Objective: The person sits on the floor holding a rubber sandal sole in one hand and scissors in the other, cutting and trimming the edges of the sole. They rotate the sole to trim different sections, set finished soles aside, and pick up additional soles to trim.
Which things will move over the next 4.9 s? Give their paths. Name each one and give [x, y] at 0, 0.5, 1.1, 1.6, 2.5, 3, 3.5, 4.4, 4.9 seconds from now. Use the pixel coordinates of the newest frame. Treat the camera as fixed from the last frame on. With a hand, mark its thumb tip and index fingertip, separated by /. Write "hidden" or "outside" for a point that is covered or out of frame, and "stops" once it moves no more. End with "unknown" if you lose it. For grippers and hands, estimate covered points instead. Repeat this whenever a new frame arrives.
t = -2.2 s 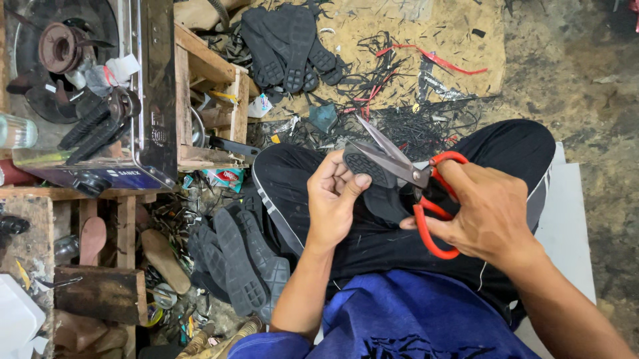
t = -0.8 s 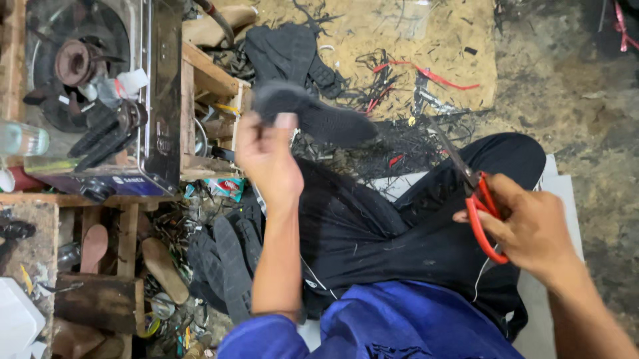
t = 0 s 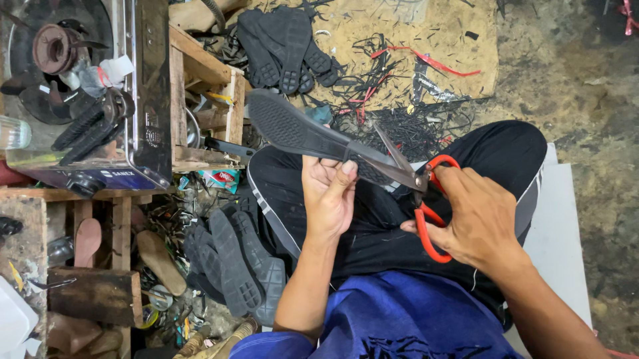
red-handled scissors: [418, 183] [432, 193] [421, 195] [471, 160] [488, 142] [474, 127] [464, 154] [415, 204] [417, 201]
black rubber sole: [319, 140] [311, 121] [321, 128] [278, 196] [235, 255] stops
black rubber sole: [295, 50] [295, 50] [295, 50] [295, 50] [295, 50] [283, 31] [315, 97] [379, 219] [382, 214]
left hand: [354, 164]/[330, 128] [343, 162]/[317, 107] [328, 158]/[308, 105] [267, 214]/[272, 200] [307, 33]/[288, 14] [307, 62]/[293, 36] [310, 92]/[301, 83] [353, 181]/[350, 160] [365, 190]/[364, 165]
right hand: [401, 227]/[437, 182] [421, 224]/[438, 192] [419, 231]/[427, 209] [466, 176]/[460, 174] [470, 149]/[477, 146] [458, 137]/[466, 138] [451, 164]/[450, 167] [417, 230]/[432, 203] [411, 232]/[434, 200]

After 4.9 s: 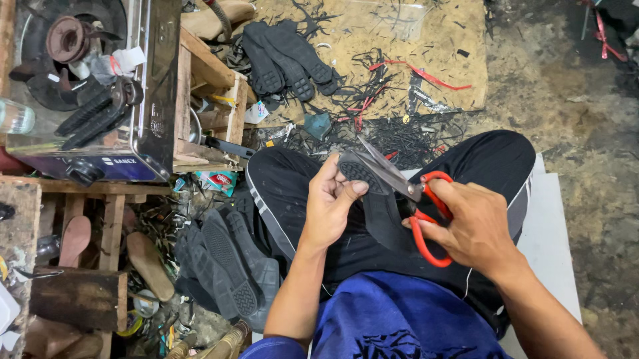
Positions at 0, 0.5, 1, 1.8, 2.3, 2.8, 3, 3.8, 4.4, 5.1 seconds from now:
red-handled scissors: [414, 193] [424, 195] [435, 192] [443, 208] [468, 193] [413, 197] [409, 193] [420, 203] [438, 202] [403, 192]
black rubber sole: [381, 202] [369, 184] [370, 179] [349, 167] [327, 72] [335, 150] [325, 150] [315, 127] [343, 173] [360, 189]
left hand: [365, 180]/[364, 157] [361, 175]/[359, 151] [365, 177]/[365, 149] [353, 176]/[363, 148] [269, 126]/[238, 115] [349, 166]/[327, 136] [353, 172]/[324, 140] [349, 175]/[319, 124] [329, 162]/[308, 127] [357, 182]/[344, 152]
right hand: [409, 224]/[431, 192] [417, 226]/[439, 192] [427, 229]/[453, 188] [439, 240]/[470, 208] [443, 214]/[463, 213] [402, 234]/[427, 193] [392, 233]/[421, 190] [415, 225]/[428, 211] [414, 221]/[427, 210] [390, 233]/[415, 193]

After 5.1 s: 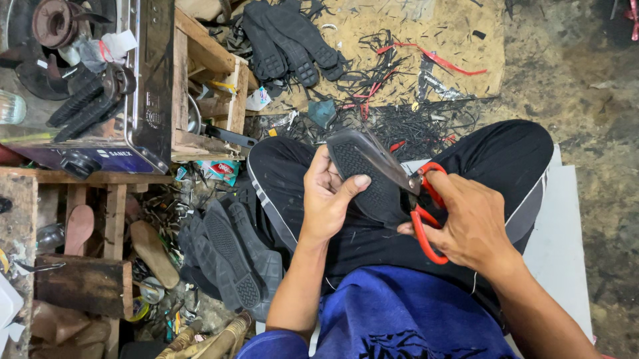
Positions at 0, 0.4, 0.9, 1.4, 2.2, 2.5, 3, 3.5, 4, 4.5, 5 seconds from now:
red-handled scissors: [413, 186] [414, 192] [429, 192] [437, 203] [441, 214] [469, 194] [450, 196] [421, 202] [420, 198] [418, 207] [413, 206]
black rubber sole: [367, 182] [360, 174] [366, 183] [359, 200] [367, 200] [282, 144] [342, 151] [341, 154] [345, 155] [339, 155] [336, 153]
left hand: [365, 177]/[351, 144] [355, 170]/[350, 146] [363, 180]/[360, 151] [361, 199]/[367, 173] [356, 203]/[365, 178] [247, 143]/[228, 131] [344, 166]/[342, 140] [360, 177]/[333, 143] [366, 180]/[337, 143] [357, 175]/[331, 145] [355, 175]/[331, 142]
right hand: [398, 230]/[426, 188] [400, 233]/[425, 186] [415, 221]/[439, 194] [428, 251]/[454, 189] [435, 258]/[461, 210] [451, 225]/[481, 207] [436, 221]/[443, 208] [411, 239]/[423, 202] [412, 236]/[424, 198] [405, 243]/[426, 209] [407, 248]/[415, 216]

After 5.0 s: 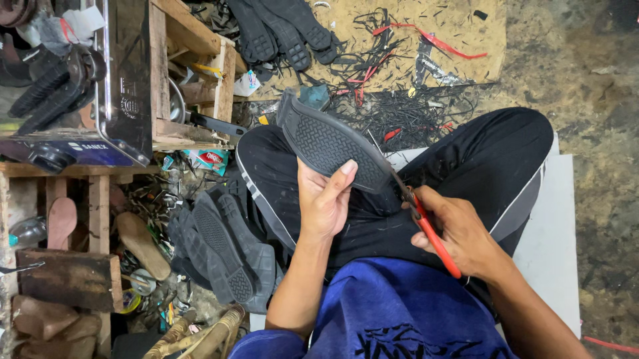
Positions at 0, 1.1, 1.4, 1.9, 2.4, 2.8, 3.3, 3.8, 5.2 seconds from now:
red-handled scissors: [410, 199] [408, 189] [408, 189] [406, 203] [405, 202] [405, 203] [413, 195] [412, 222] [444, 178]
black rubber sole: [330, 144] [335, 145] [325, 145] [319, 147] [322, 150] [338, 155] [334, 154] [322, 151] [376, 175]
left hand: [350, 167]/[324, 131] [340, 162]/[326, 132] [346, 172]/[321, 133] [339, 176]/[313, 135] [339, 180]/[316, 137] [347, 185]/[331, 140] [342, 183]/[327, 139] [337, 178]/[317, 137] [375, 176]/[376, 155]
right hand: [404, 244]/[413, 209] [390, 230]/[421, 195] [393, 232]/[419, 188] [392, 245]/[415, 205] [395, 241]/[416, 206] [397, 236]/[423, 215] [407, 225]/[419, 214] [410, 252]/[406, 228] [427, 199]/[448, 172]

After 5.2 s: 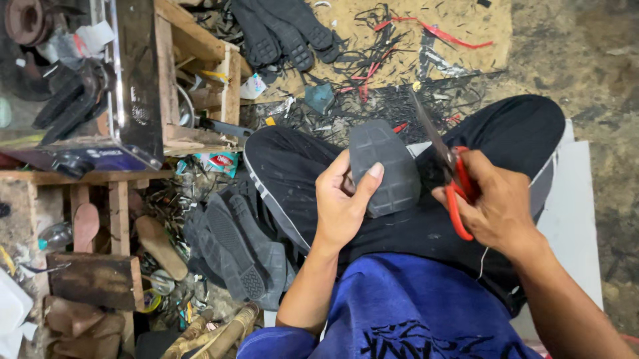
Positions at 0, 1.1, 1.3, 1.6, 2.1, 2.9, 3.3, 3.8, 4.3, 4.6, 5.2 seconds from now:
red-handled scissors: [450, 170] [439, 180] [444, 178] [442, 180] [472, 164] [528, 103] [535, 102] [532, 99] [520, 94] [507, 91] [466, 103]
black rubber sole: [382, 170] [378, 181] [364, 180] [359, 167] [330, 148] [227, 229] stops
black rubber sole: [302, 19] [302, 19] [302, 19] [302, 19] [302, 19] [302, 19] [302, 19] [308, 9] [302, 7] [290, 8] [404, 116]
left hand: [379, 170]/[380, 149] [370, 177]/[372, 160] [351, 165]/[350, 147] [340, 161]/[337, 139] [340, 159]/[327, 141] [291, 133]/[282, 115] [339, 33]/[337, 2] [329, 38]/[320, 27] [313, 1]/outside outside [393, 129]/[390, 107]
right hand: [434, 191]/[454, 163] [429, 207]/[455, 187] [432, 205]/[439, 182] [416, 220]/[423, 201] [447, 187]/[443, 179] [499, 119]/[508, 112] [505, 112]/[514, 109] [503, 109]/[513, 105] [492, 109]/[504, 107] [483, 109]/[499, 103] [465, 128]/[484, 112]

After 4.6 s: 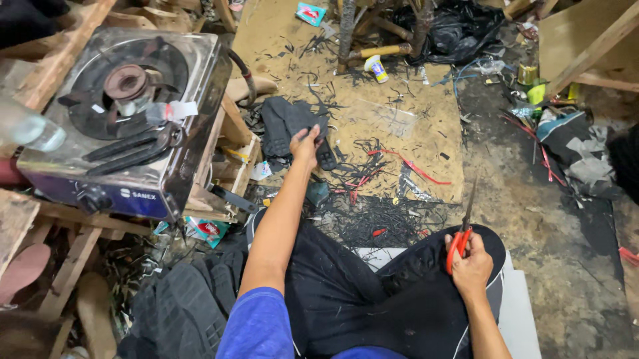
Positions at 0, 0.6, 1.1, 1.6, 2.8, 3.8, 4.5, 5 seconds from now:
red-handled scissors: [464, 227] [434, 229] [430, 239] [441, 244] [475, 260] [426, 244] [425, 251] [426, 245]
black rubber sole: [306, 130] [381, 230] [377, 230] [388, 238] [360, 222] [342, 199] [343, 203] [355, 219]
left hand: [319, 115]/[315, 117] [376, 238]/[375, 219] [382, 237]/[377, 236] [397, 261]/[384, 232] [380, 232]/[360, 231] [360, 197]/[342, 178] [361, 205]/[352, 190] [372, 215]/[364, 199]
right hand: [447, 237]/[459, 235] [433, 250]/[447, 239] [432, 257]/[445, 246] [446, 271]/[454, 263] [457, 281]/[463, 285] [413, 276]/[445, 252] [414, 282]/[442, 261] [412, 273]/[443, 256]

